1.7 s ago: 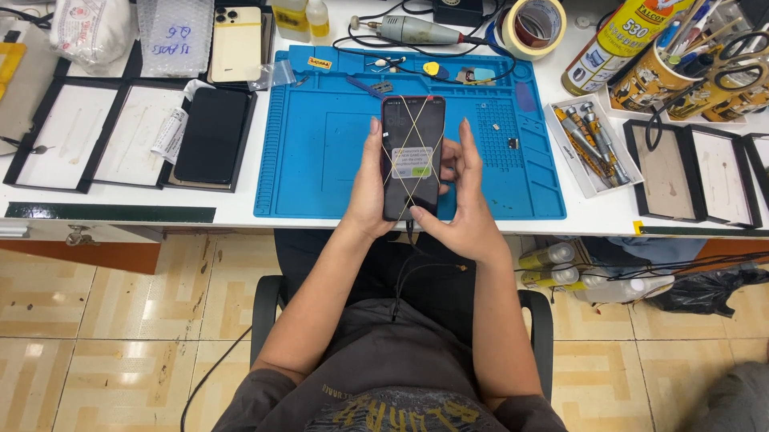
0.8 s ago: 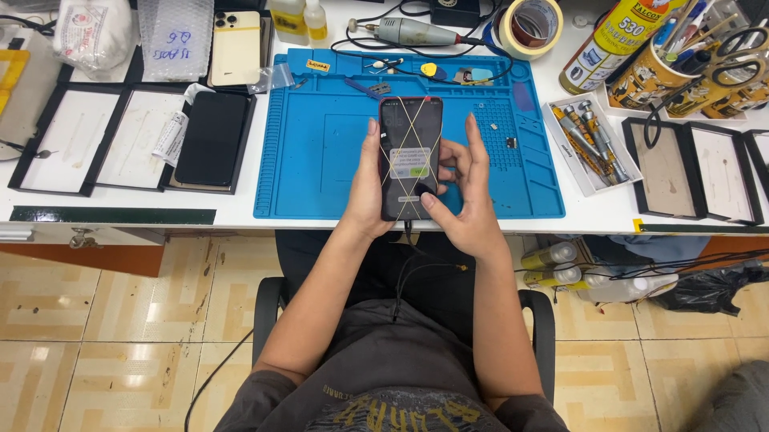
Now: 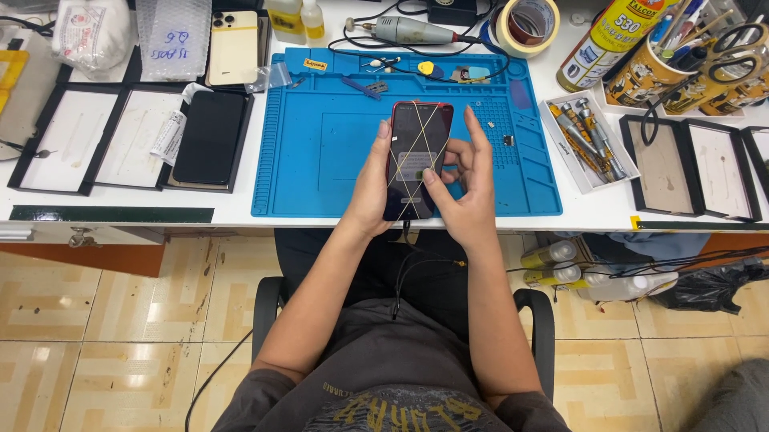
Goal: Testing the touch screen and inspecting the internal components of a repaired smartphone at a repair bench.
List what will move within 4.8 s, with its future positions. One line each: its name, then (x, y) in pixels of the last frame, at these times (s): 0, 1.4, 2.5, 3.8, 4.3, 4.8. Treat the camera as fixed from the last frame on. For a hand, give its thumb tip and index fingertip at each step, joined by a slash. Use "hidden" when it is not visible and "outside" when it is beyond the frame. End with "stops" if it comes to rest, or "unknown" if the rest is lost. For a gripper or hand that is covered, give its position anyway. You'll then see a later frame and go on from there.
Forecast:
red smartphone with rubber bands: (417, 160) (405, 154) stops
left hand: (382, 126)/(410, 119) (367, 119)/(414, 125) stops
right hand: (429, 171)/(472, 114) (407, 200)/(458, 120) (394, 207)/(443, 121) (399, 201)/(449, 121) (409, 198)/(461, 117) (403, 202)/(454, 121)

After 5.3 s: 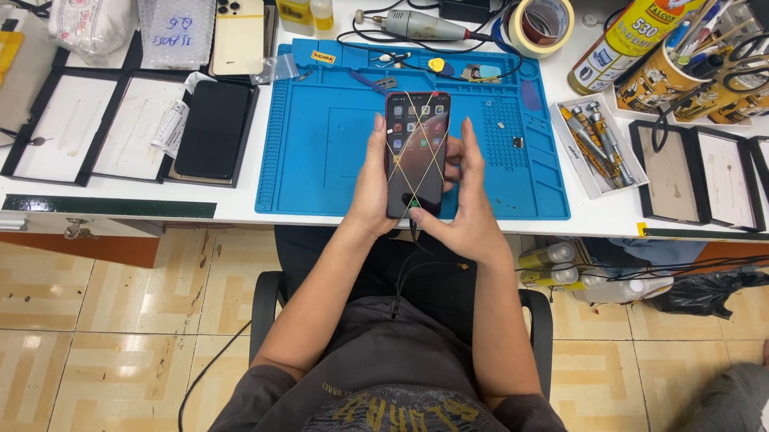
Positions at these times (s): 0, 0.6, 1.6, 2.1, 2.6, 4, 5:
left hand: (378, 117)/(427, 129) (384, 116)/(430, 126) (382, 115)/(428, 126) (379, 116)/(440, 130) (375, 118)/(446, 135) (385, 117)/(450, 126) (422, 143)/(434, 117)
right hand: (408, 207)/(469, 124) (433, 195)/(482, 123) (433, 188)/(489, 117) (474, 202)/(505, 154) outside (432, 217)/(441, 182) (402, 323)/(392, 302)

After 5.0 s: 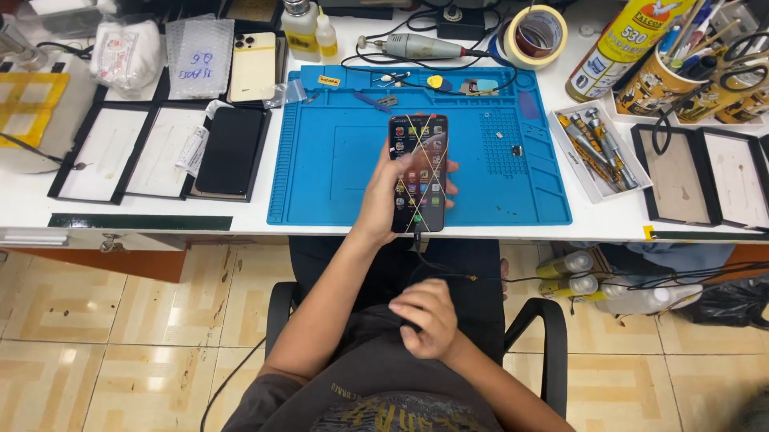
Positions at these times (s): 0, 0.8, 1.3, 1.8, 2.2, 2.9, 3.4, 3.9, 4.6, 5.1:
red smartphone with rubber bands: (417, 173) (414, 179) (414, 179) (412, 178) (411, 179) (407, 175) (444, 151) (507, 154) (515, 156) (516, 164)
black charging cable: (418, 245) (416, 253) (414, 252) (415, 251) (415, 252) (416, 247) (437, 256) (463, 266) (474, 285) (476, 299)
left hand: (412, 155)/(424, 131) (396, 157)/(415, 129) (401, 158)/(414, 132) (408, 161)/(416, 135) (422, 171)/(418, 138) (377, 150)/(414, 127) (450, 165)/(384, 96) (410, 200)/(375, 127) (438, 247)/(444, 241) (446, 264)/(441, 265)
right hand: (401, 327)/(392, 307) (456, 290)/(437, 303) (450, 287)/(432, 303) (449, 287)/(433, 303) (448, 286)/(432, 302) (449, 296)/(434, 305) (434, 222)/(469, 153) (537, 216)/(465, 157) (572, 224)/(447, 172) (576, 240)/(444, 184)

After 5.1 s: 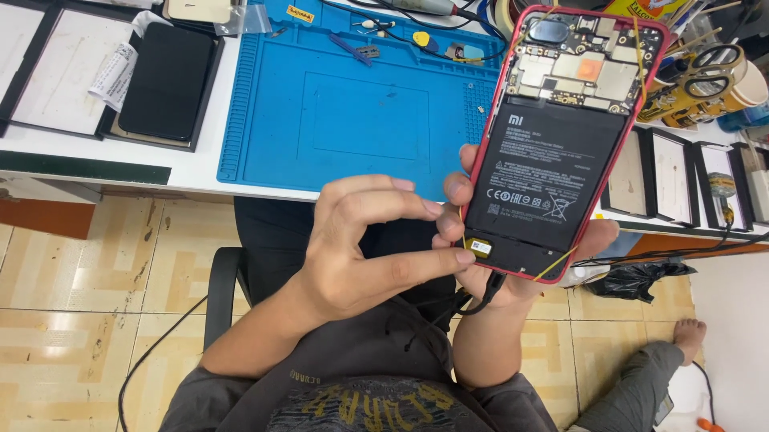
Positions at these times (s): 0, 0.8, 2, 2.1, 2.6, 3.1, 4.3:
red smartphone with rubber bands: (559, 143) (562, 163) (523, 144) (529, 148) (431, 124) (396, 124) (406, 133)
black charging cable: (493, 288) (498, 321) (482, 251) (487, 257) (438, 231) (395, 209) (395, 214)
left hand: (464, 249)/(467, 252) (449, 289)/(456, 299) (374, 103)/(389, 78) (378, 102)/(390, 78) (380, 80)/(419, 74) (359, 90)/(404, 93) (374, 100)/(417, 101)
right hand: (610, 234)/(467, 157) (606, 255)/(459, 184) (563, 200)/(458, 147) (571, 206)/(465, 151) (392, 164)/(453, 125) (410, 179)/(442, 124) (409, 193)/(407, 138)

